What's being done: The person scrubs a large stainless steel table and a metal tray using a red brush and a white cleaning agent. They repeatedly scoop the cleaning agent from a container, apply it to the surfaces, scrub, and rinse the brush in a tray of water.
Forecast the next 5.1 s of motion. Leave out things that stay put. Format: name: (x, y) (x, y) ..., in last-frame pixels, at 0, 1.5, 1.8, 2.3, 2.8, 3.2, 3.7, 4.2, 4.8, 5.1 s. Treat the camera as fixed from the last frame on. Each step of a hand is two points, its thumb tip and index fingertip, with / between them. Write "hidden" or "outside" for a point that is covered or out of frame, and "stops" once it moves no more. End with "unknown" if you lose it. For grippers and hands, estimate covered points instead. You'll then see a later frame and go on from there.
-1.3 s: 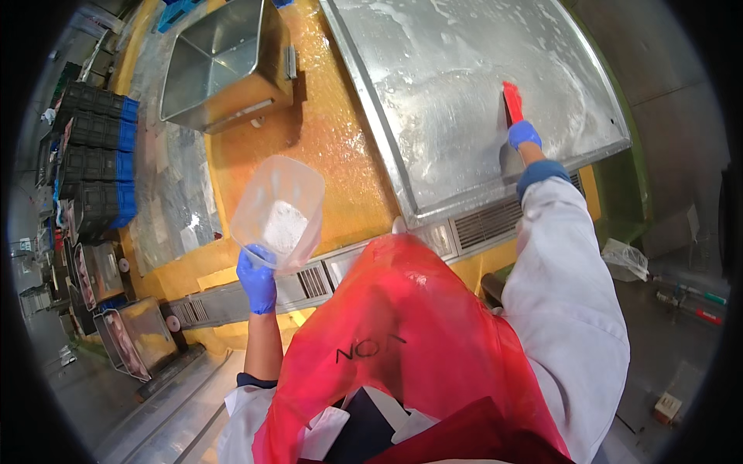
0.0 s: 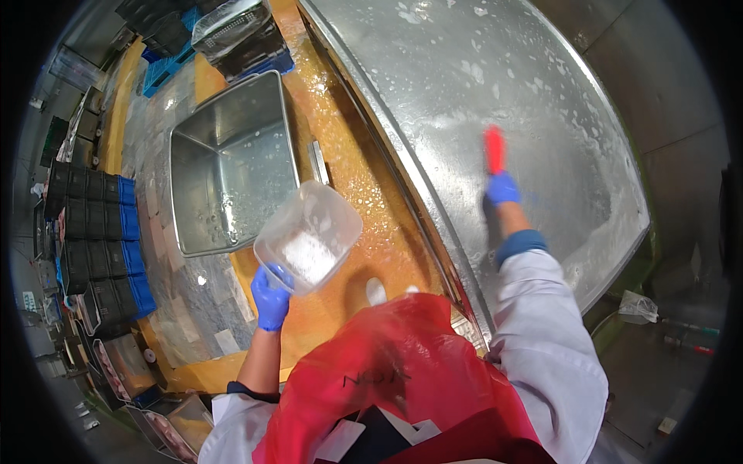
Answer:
red scrub brush: (495, 154) (463, 102) (456, 162) (478, 310) (454, 414) (435, 419) (336, 318) (202, 244) (163, 124) (178, 105)
translucent plastic pitcher: (308, 238) (199, 198) (195, 242) (251, 278) (372, 334) (358, 334) (191, 303) (130, 251) (124, 246) (126, 166)
left hand: (289, 276)/(281, 273) (196, 233)/(189, 230) (186, 272)/(183, 268) (230, 294)/(229, 283) (373, 337)/(368, 321) (358, 336)/(356, 317) (183, 315)/(180, 306) (129, 265)/(128, 262) (123, 246)/(122, 250) (124, 169)/(120, 170)
right hand: (494, 177)/(497, 178) (445, 136)/(448, 142) (459, 182)/(462, 192) (467, 331)/(465, 335) (435, 427)/(432, 429) (418, 430)/(415, 431) (332, 343)/(336, 346) (205, 270)/(212, 267) (161, 139)/(167, 139) (172, 121)/(177, 121)

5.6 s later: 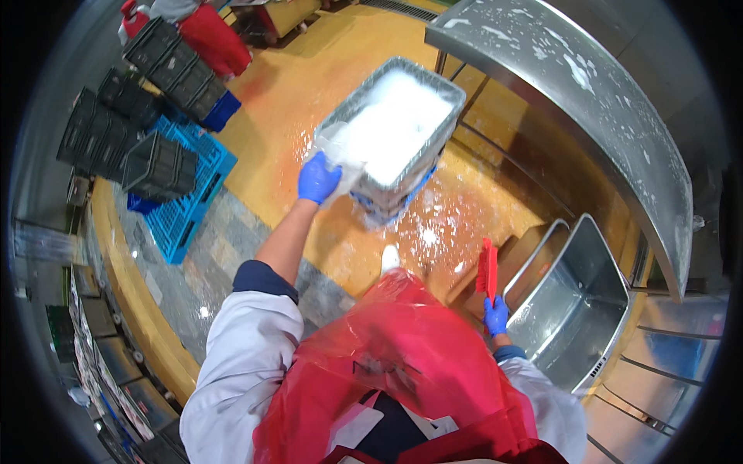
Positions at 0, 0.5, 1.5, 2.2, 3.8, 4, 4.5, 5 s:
red scrub brush: (488, 273) (476, 228) (459, 44) (475, 62) (433, 42) (466, 43) (483, 53) (470, 42)
translucent plastic pitcher: (341, 155) (376, 131) (415, 18) (432, 10) (440, 1) outside outside outside
left hand: (340, 169)/(326, 164) (386, 131)/(381, 129) (401, 16)/(408, 13) outside outside outside outside outside
right hand: (487, 299)/(488, 301) (466, 250)/(465, 253) (448, 48)/(445, 45) (456, 55)/(457, 57) (419, 36)/(415, 37) (441, 43)/(442, 51) (460, 54)/(459, 63) (450, 46)/(453, 53)

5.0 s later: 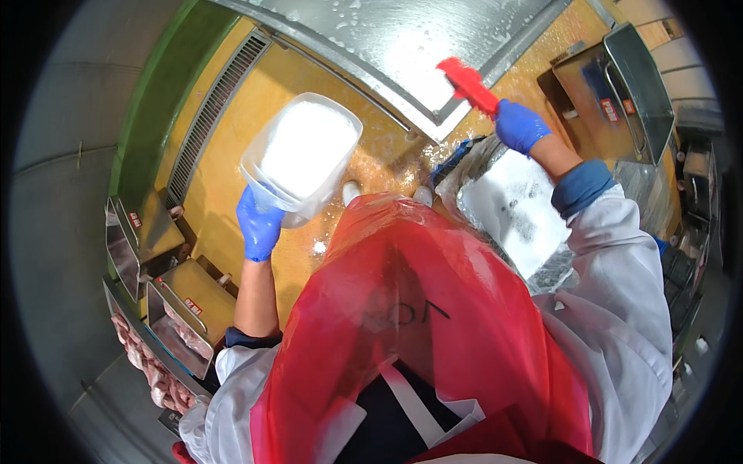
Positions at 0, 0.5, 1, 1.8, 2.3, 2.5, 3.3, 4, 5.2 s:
red scrub brush: (470, 87) (350, 86) (406, 114) (276, 56) (243, 16) (245, 17) (244, 34) (260, 10) (208, 95)
translucent plastic pitcher: (302, 157) (279, 171) (249, 181) (206, 81) (192, 34) (197, 25) (197, 31) (226, 13) outside
left hand: (284, 199)/(272, 182) (268, 209)/(262, 197) (248, 208)/(241, 204) (198, 109)/(196, 104) (184, 51)/(183, 50) (189, 41)/(189, 38) (190, 47)/(187, 46) (222, 15)/(226, 14) outside
right hand: (491, 131)/(497, 130) (384, 90)/(390, 85) (411, 116)/(421, 108) (283, 63)/(280, 66) (245, 20)/(245, 20) (245, 22)/(245, 23) (244, 28)/(248, 25) (245, 36)/(242, 41) (190, 103)/(204, 107)

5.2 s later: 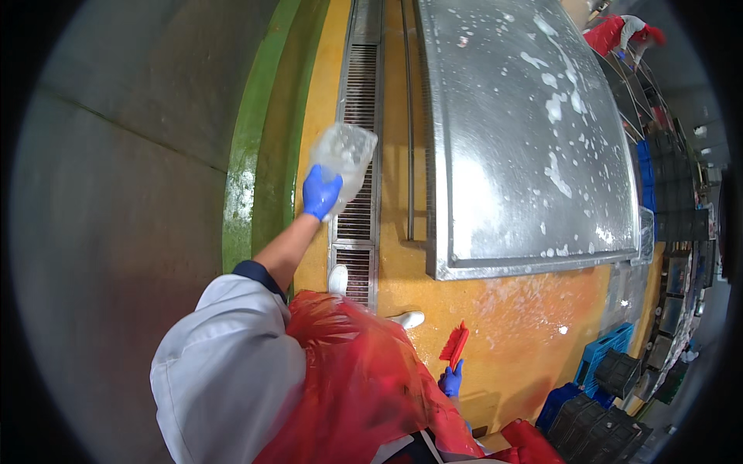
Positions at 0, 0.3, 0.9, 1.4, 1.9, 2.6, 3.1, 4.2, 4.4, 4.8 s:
red scrub brush: (455, 347) (466, 382) (553, 341) (541, 405) (599, 361) (616, 339) (625, 321) (635, 251) (604, 232) (572, 231)
translucent plastic pitcher: (342, 162) (412, 141) (612, 215) (661, 264) (634, 235) (617, 242) (629, 244) (594, 363) (559, 388) (511, 403)
left hand: (339, 178)/(328, 173) (401, 164)/(394, 155) (604, 225)/(605, 217) (660, 264)/(659, 253) (636, 243)/(634, 236) (617, 246)/(613, 240) (621, 253)/(620, 245) (593, 377)/(589, 374) (561, 399)/(555, 399) (517, 415)/(509, 415)
right hand: (448, 368)/(463, 358) (457, 398)/(470, 393) (542, 357)/(550, 356) (543, 394)/(540, 395) (591, 369)/(590, 371) (616, 350)/(614, 353) (623, 334)/(622, 334) (633, 272)/(633, 267) (609, 249)/(611, 241) (585, 244)/(587, 240)

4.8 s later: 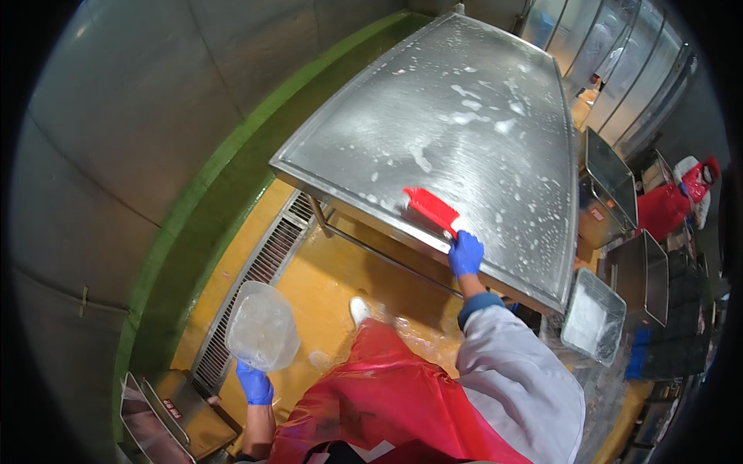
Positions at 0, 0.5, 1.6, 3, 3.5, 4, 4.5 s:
red scrub brush: (433, 212) (374, 199) (339, 149) (405, 78) (384, 70) (381, 61) (339, 110)
translucent plastic pitcher: (262, 327) (220, 210) (299, 123) (364, 53) (364, 51) (356, 46) (347, 50)
left hand: (262, 355)/(253, 343) (210, 230)/(208, 220) (283, 128)/(288, 125) (351, 52)/(357, 50) (355, 46)/(361, 45) (343, 45)/(349, 44) (331, 48)/(336, 47)
right hand: (456, 240)/(460, 237) (396, 224)/(400, 220) (321, 165)/(332, 166) (394, 82)/(405, 86) (379, 76)/(390, 78) (383, 66)/(388, 65) (318, 118)/(335, 116)

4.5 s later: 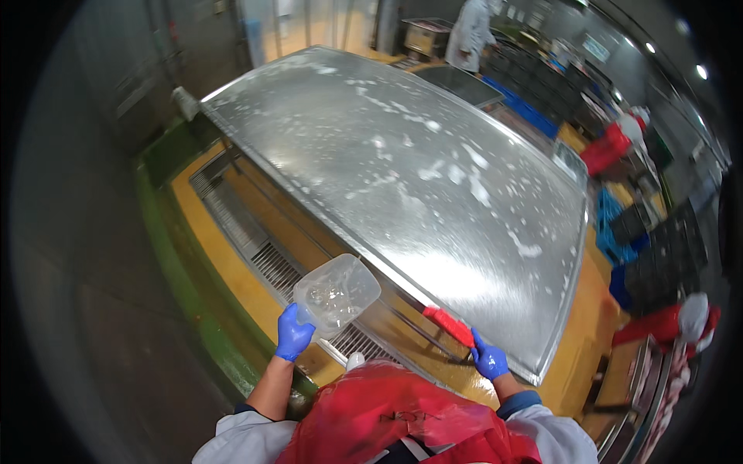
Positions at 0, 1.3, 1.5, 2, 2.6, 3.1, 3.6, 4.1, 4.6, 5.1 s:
red scrub brush: (450, 327) (552, 329) (545, 346) (560, 310) (574, 244) (570, 250) (576, 215) (579, 210) (571, 193) (546, 216)
translucent plastic pitcher: (337, 295) (542, 357) (548, 351) (547, 336) (562, 310) (569, 271) (575, 250) (586, 219) (585, 209) (569, 299)
left hand: (312, 321)/(310, 311) (530, 372)/(528, 362) (538, 363)/(536, 354) (547, 352)/(542, 343) (565, 327)/(559, 321) (574, 284)/(568, 279) (582, 259)/(576, 257) (592, 228)/(587, 223) (589, 218)/(588, 211) (579, 306)/(572, 309)
right hand: (475, 350)/(479, 329) (561, 350)/(562, 335) (560, 353)/(559, 336) (571, 323)/(568, 308) (581, 263)/(577, 253) (584, 256)/(578, 246) (586, 227)/(581, 220) (589, 212)/(583, 206) (578, 202)/(574, 203) (557, 220)/(551, 220)

